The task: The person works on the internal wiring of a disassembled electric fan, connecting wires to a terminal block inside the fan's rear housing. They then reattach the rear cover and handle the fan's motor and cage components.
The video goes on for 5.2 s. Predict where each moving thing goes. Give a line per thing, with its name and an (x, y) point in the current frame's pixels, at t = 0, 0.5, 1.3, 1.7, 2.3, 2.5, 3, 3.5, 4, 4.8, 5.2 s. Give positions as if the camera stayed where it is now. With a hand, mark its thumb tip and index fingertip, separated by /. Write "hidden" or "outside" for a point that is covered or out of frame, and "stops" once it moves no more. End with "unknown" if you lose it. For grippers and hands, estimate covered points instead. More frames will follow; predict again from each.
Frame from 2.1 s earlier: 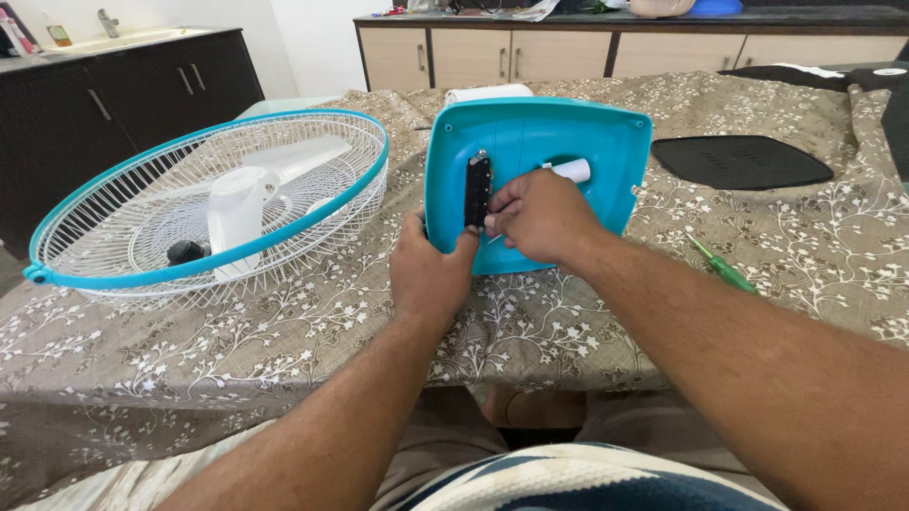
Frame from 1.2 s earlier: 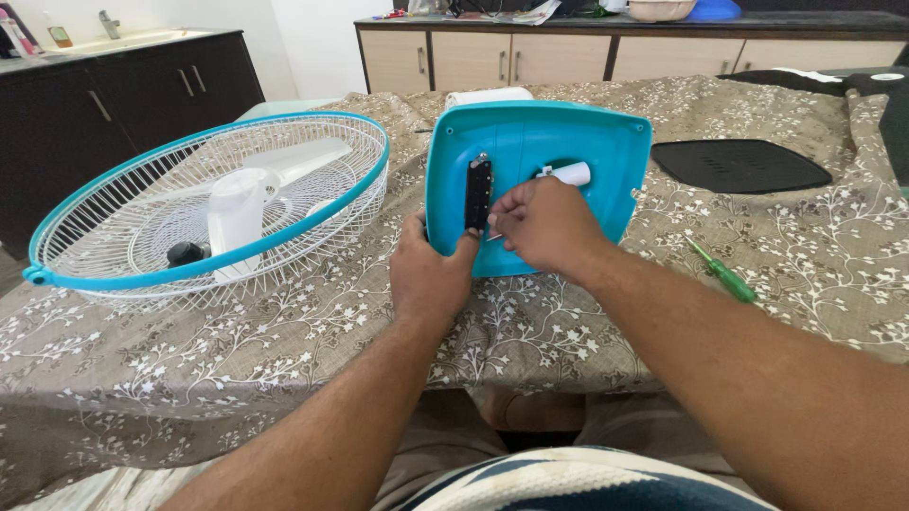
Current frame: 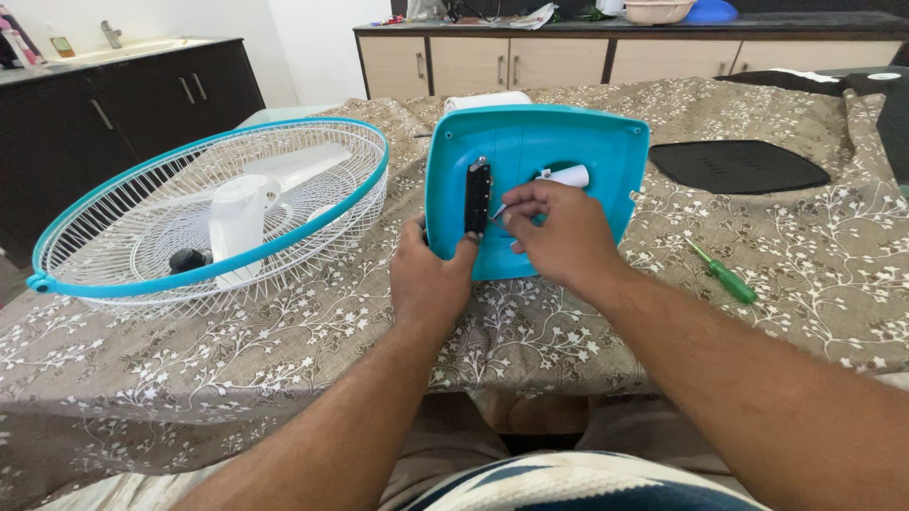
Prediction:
right hand: (508, 219)/(506, 206) (576, 240)/(566, 227) (540, 243)/(543, 239) (529, 257)/(535, 254) (523, 226)/(532, 220) (525, 224)/(532, 217) (521, 227)/(520, 200) (515, 236)/(504, 199) (518, 235)/(504, 213) (504, 219)/(506, 221) (530, 168)/(529, 162)

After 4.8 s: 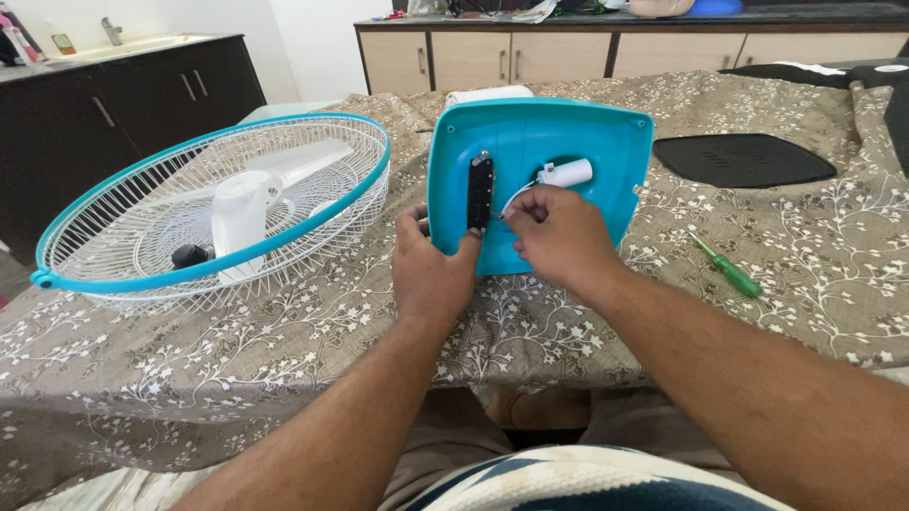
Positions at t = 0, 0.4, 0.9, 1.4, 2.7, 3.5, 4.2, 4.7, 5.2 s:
left hand: (474, 232)/(426, 211) (474, 231)/(424, 210) (475, 232)/(426, 211) (506, 235)/(472, 208) (464, 218)/(460, 240) (486, 230)/(483, 225) (479, 226)/(473, 250) (497, 235)/(491, 239) (482, 224)/(474, 245)
right hand: (506, 215)/(508, 216) (532, 163)/(531, 157) (504, 224)/(509, 217) (510, 225)/(525, 197) (503, 220)/(508, 218) (501, 236)/(504, 229) (501, 250)/(506, 240) stops

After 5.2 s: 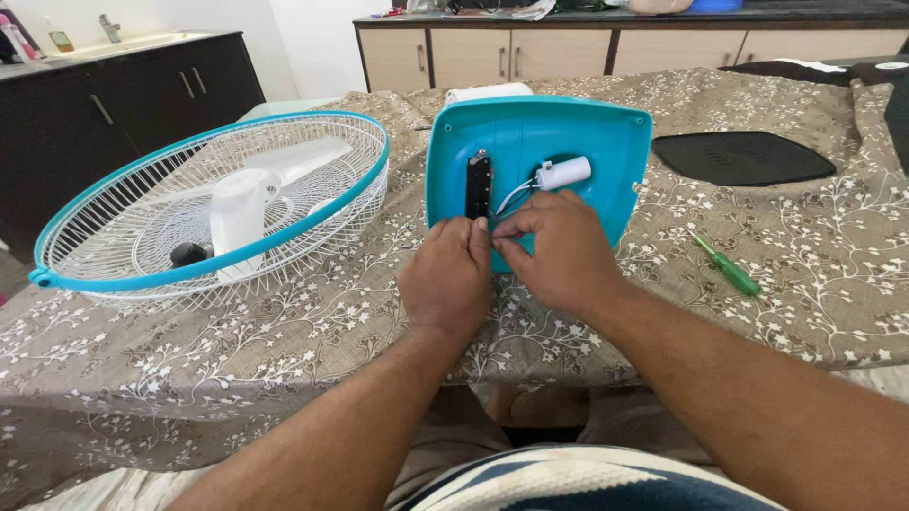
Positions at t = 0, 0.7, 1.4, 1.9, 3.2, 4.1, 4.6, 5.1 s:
bundle of thin fan wires: (513, 197) (507, 199) (508, 197) (507, 196) (490, 212) (494, 210) (493, 207) (516, 206)
left hand: (481, 222)/(473, 243) (460, 215)/(423, 204) (465, 215)/(428, 204) (467, 214)/(428, 203) (469, 218)/(429, 205) (471, 218)/(431, 205) stops
right hand: (502, 244)/(504, 237) (492, 219)/(507, 222) (489, 216)/(497, 226) (489, 215)/(495, 226) (492, 212)/(499, 212) (490, 215)/(501, 207) (492, 206)/(497, 206) (548, 207)/(553, 197)

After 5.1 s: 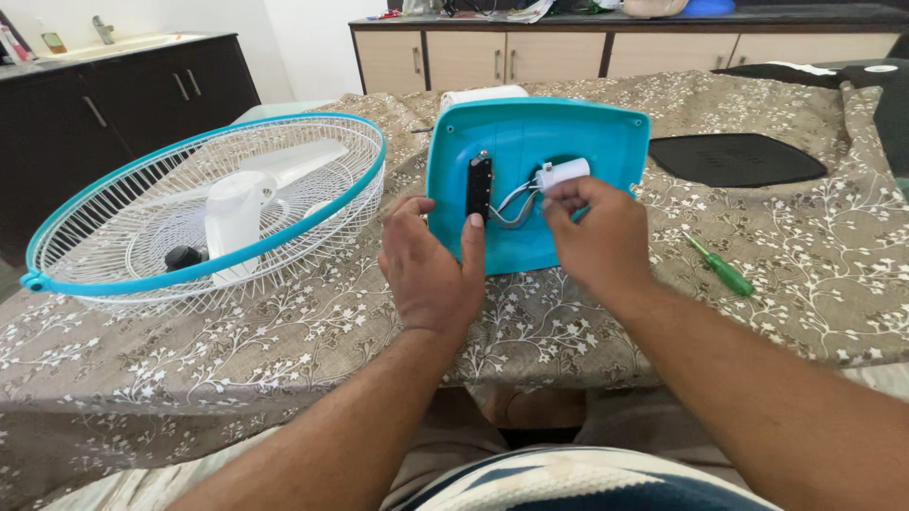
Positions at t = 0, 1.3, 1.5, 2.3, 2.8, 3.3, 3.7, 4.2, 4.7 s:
left hand: (474, 223)/(427, 203) (477, 226)/(428, 202) (477, 226)/(430, 201) (477, 224)/(429, 203) (476, 224)/(431, 203) (478, 226)/(430, 203) (476, 225)/(431, 202) (485, 231)/(438, 202) (505, 204)/(492, 169)
right hand: (548, 207)/(553, 197) (526, 219)/(520, 225) (527, 219)/(518, 225) (525, 212)/(514, 222) (526, 213)/(513, 219) (527, 223)/(523, 232) (537, 225)/(533, 233) (543, 188)/(539, 195) (528, 190)/(533, 198)

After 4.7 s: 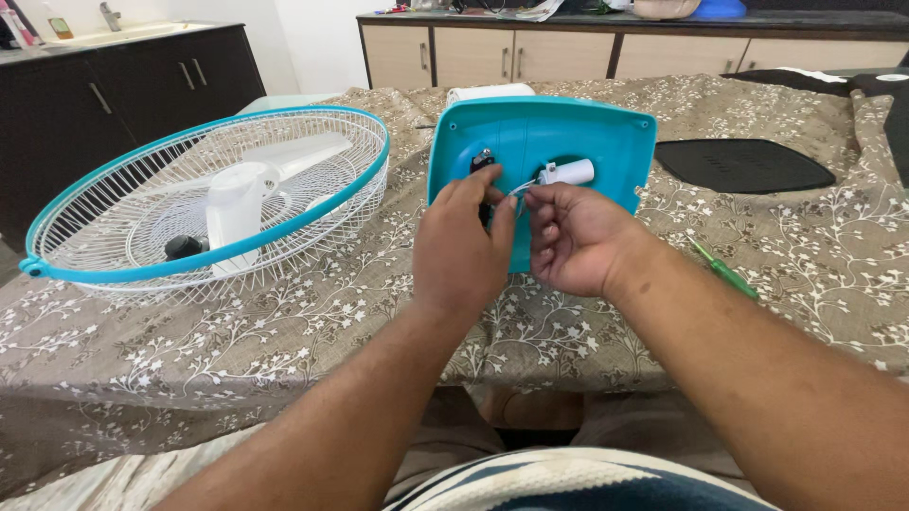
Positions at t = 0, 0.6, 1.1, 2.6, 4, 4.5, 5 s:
bundle of thin fan wires: (520, 193) (519, 192) (510, 202) (496, 208) stops
left hand: (509, 203)/(498, 167) (510, 200)/(506, 207) (477, 208)/(429, 168) (479, 229)/(421, 191) stops
right hand: (533, 189)/(538, 197) (527, 204)/(532, 193) (514, 185)/(519, 181) (494, 181)/(497, 179) (497, 188)/(501, 169) (495, 182)/(502, 179) (496, 197)/(502, 182)

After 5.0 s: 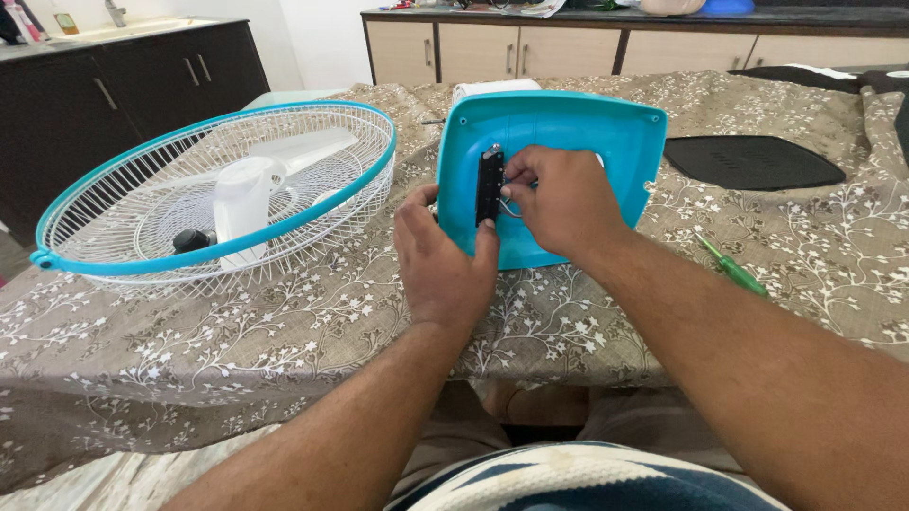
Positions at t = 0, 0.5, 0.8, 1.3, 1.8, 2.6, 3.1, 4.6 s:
bundle of thin fan wires: (508, 207) (512, 207) (511, 207) (509, 205) (511, 203) (524, 195) stops
left hand: (487, 228)/(434, 189) (487, 229)/(433, 188) (487, 229)/(433, 188) (486, 229)/(432, 187) (486, 229)/(435, 187) (483, 229)/(430, 190) (488, 234)/(448, 189) (504, 243)/(481, 196)
right hand: (505, 193)/(511, 178) (508, 182)/(512, 169) (507, 174)/(512, 170) (509, 169)/(512, 170) (511, 180)/(517, 173) (571, 205)/(567, 211) (534, 211)/(528, 216) (525, 205)/(511, 200)

